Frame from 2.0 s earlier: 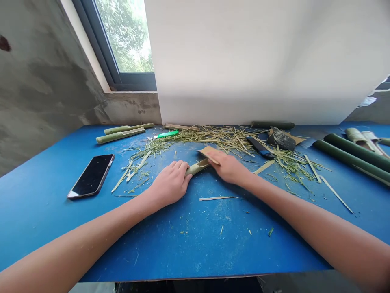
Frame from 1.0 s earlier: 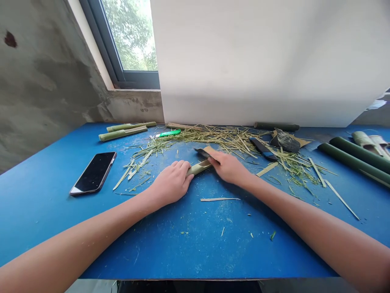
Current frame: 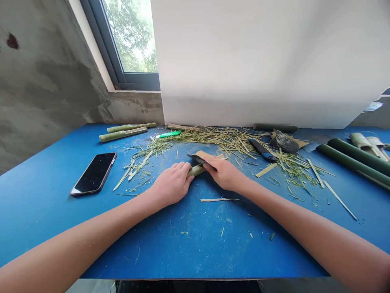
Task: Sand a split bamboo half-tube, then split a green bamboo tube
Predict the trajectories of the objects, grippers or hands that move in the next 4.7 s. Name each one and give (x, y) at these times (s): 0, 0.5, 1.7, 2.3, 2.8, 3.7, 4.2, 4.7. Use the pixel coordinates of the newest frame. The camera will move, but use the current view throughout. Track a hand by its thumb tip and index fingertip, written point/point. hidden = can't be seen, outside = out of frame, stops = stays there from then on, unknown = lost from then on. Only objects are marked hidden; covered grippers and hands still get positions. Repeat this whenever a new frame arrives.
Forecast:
tan and black sandpaper piece: (202, 158) (215, 149) (215, 148) (211, 149) (199, 159) (196, 158) (207, 154) (211, 148)
left hand: (193, 176)/(190, 175) (192, 176)/(190, 174) (192, 175)/(190, 173) (192, 173)/(188, 172) (194, 176)/(186, 171) (191, 172)/(182, 173) stops
right hand: (207, 160)/(198, 155) (214, 157)/(211, 156) (213, 157)/(207, 152) (211, 158)/(205, 154) (207, 163)/(197, 156) (206, 164)/(194, 154) (209, 160)/(200, 153) (210, 156)/(202, 151)

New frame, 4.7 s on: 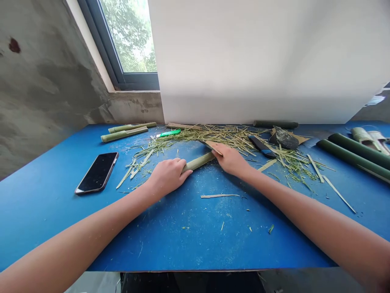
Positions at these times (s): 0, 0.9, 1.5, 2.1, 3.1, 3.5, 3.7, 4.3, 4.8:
tan and black sandpaper piece: (211, 146) (208, 150) (206, 154) (211, 150) (199, 156) (197, 156) (203, 153) (208, 153) (213, 143)
right hand: (210, 154)/(202, 149) (209, 157)/(201, 149) (210, 158)/(201, 151) (210, 159)/(201, 151) (206, 161)/(197, 154) (206, 162)/(195, 154) (207, 159)/(199, 151) (210, 156)/(201, 149) (213, 152)/(205, 146)

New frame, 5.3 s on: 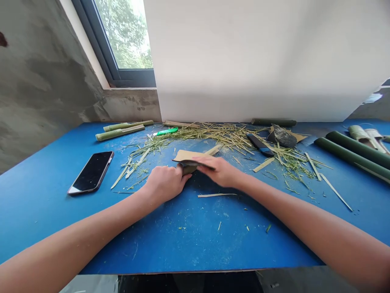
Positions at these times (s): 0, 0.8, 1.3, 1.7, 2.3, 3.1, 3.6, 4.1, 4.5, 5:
tan and black sandpaper piece: (190, 159) (196, 155) (207, 144) (196, 155) (201, 151) (195, 158) (199, 159) (204, 156) (210, 152) (220, 149)
left hand: (189, 175)/(177, 175) (187, 176)/(179, 174) (189, 178)/(177, 179) (190, 183)/(179, 181) (190, 181)/(181, 177) stops
right hand: (202, 165)/(189, 159) (204, 159)/(194, 152) (207, 152)/(199, 146) (202, 160)/(194, 154) (206, 156)/(199, 154) (205, 159)/(195, 155) (213, 169)/(194, 162) (201, 166)/(195, 163) (211, 163)/(203, 158) (224, 156)/(220, 157)

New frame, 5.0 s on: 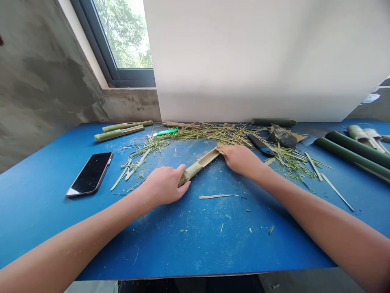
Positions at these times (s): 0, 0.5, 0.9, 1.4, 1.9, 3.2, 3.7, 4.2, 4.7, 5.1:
tan and black sandpaper piece: (222, 149) (220, 154) (208, 152) (203, 154) (212, 155) (208, 160) (209, 160) (209, 166) stops
left hand: (189, 181)/(180, 178) (188, 183)/(180, 179) (189, 182)/(180, 179) (188, 180)/(179, 179) (178, 178)/(173, 175) (177, 176)/(174, 171) (176, 177)/(175, 173) (180, 176)/(183, 168) (184, 171)/(186, 166) (184, 172)/(186, 166)
right hand: (225, 156)/(221, 158) (225, 162)/(222, 166) (210, 160)/(212, 161) (206, 167)/(204, 166) (212, 168)/(210, 148) (222, 168)/(217, 167) (216, 160)/(215, 158) (214, 168)/(205, 163) (216, 164)/(211, 166) (212, 165)/(212, 164)

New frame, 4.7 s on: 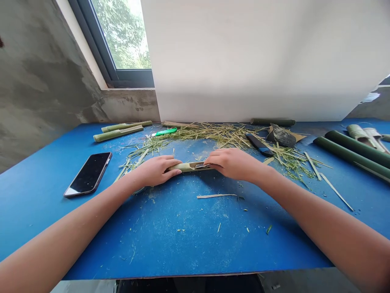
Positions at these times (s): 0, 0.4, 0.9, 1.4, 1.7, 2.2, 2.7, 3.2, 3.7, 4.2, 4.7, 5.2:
tan and black sandpaper piece: (205, 164) (207, 164) (217, 159) (205, 170) (203, 165) (206, 157) (206, 162) (199, 165) (210, 154) (209, 154) (209, 153) (207, 157)
left hand: (181, 170)/(183, 166) (181, 171)/(183, 166) (182, 177)/(186, 167) (185, 181)/(189, 170) (185, 172)/(180, 170) (185, 168)/(182, 166) (186, 169)/(182, 169) stops
right hand: (213, 163)/(209, 165) (209, 164)/(209, 163) (212, 163)/(212, 163) (209, 165)/(212, 168) (211, 167)/(215, 170) (208, 158)/(206, 154) (212, 162)/(200, 157) (206, 162)/(198, 156) (210, 158)/(204, 155) (209, 160)/(202, 158) (211, 158)/(205, 158) (209, 162)/(203, 161)

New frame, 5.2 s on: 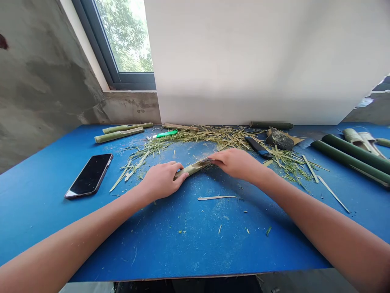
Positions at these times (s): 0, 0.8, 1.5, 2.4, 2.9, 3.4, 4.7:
pale split bamboo half-tube: (193, 168) (191, 169) (196, 174) (200, 178) (193, 169) (197, 176) (197, 172)
tan and black sandpaper piece: (208, 160) (207, 161) (218, 166) (217, 173) (214, 158) (207, 162) (216, 156)
left hand: (188, 174)/(182, 173) (186, 178)/(182, 172) (187, 181)/(189, 172) (190, 174)/(192, 173) (187, 170)/(183, 170) (193, 180)/(184, 181) (191, 178)/(183, 180)
right hand: (210, 165)/(204, 164) (210, 162)/(208, 161) (220, 166)/(218, 169) (220, 176)/(219, 179) (214, 159)/(214, 163) (214, 163)/(213, 167) (220, 158)/(219, 161)

